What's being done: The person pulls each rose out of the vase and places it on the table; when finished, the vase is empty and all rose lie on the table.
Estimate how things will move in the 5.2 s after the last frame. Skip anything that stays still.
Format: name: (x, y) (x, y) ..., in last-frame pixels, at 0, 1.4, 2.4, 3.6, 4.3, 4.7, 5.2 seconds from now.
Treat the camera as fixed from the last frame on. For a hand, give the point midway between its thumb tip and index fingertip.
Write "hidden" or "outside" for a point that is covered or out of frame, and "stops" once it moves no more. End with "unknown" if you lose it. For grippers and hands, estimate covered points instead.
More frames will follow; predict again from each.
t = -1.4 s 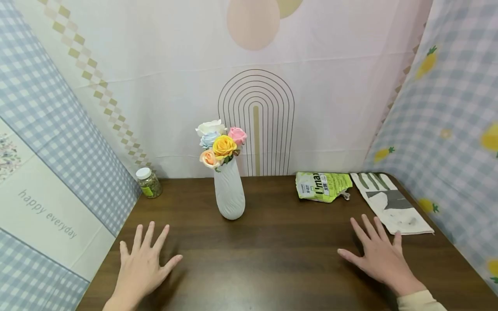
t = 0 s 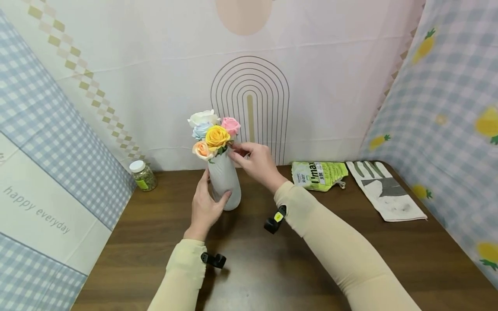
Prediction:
pink rose: (230, 126) (229, 121) (287, 102) (384, 146) (367, 158) (355, 172) (355, 193)
right hand: (231, 151) (225, 139) (271, 114) (372, 161) (371, 172) (363, 188) (367, 208)

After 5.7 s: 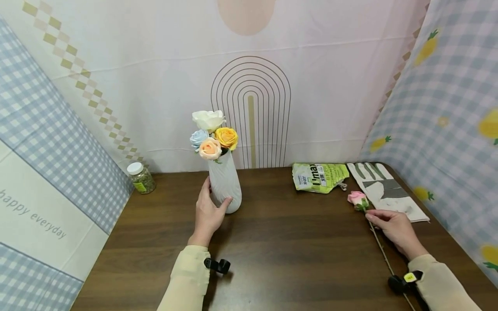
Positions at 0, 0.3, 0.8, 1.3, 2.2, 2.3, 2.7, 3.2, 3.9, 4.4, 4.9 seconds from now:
yellow rose: (226, 137) (226, 137) (226, 137) (226, 137) (226, 137) (226, 137) (231, 138) (229, 139) (230, 127) (234, 126) (237, 128)
right hand: (368, 213) (367, 214) (368, 213) (342, 179) (246, 154) (241, 152) (228, 154) (227, 152) (226, 140) stops

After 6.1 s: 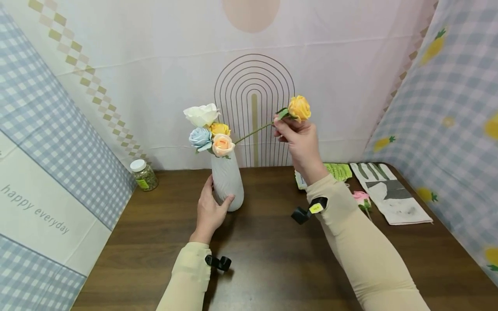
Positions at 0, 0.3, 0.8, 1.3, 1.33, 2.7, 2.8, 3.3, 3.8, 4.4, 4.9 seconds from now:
yellow rose: (299, 108) (326, 111) (355, 137) (346, 156) (345, 157) (343, 193) (342, 195) stops
right hand: (276, 119) (301, 119) (331, 149) (339, 173) (339, 174) (349, 209) (349, 210) (347, 213) (347, 215) (346, 214) (349, 208)

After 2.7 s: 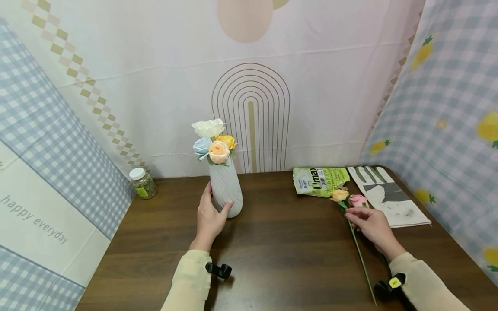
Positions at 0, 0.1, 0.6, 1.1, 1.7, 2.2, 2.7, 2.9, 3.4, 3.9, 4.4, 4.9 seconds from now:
right hand: (347, 212) (347, 213) (346, 216) (345, 218) (345, 217) (347, 211) (344, 186) (336, 180) (300, 170) (252, 167) (229, 163) (222, 167)

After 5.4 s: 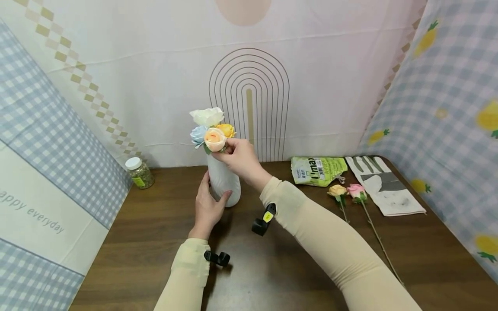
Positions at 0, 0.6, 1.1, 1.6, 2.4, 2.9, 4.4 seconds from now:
peach rose: (215, 139) (217, 124) (228, 118) (223, 120) (248, 106) (289, 100) (329, 143)
right hand: (219, 155) (217, 136) (222, 136) (224, 141) (233, 128) (262, 117) (327, 164)

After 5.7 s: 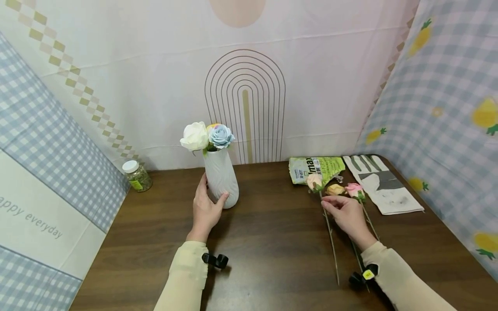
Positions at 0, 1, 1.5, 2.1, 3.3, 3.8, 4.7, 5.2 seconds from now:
peach rose: (315, 181) (314, 193) stops
right hand: (324, 200) (323, 210) (323, 211) (323, 211) (298, 180) (255, 164) (223, 151) (219, 150)

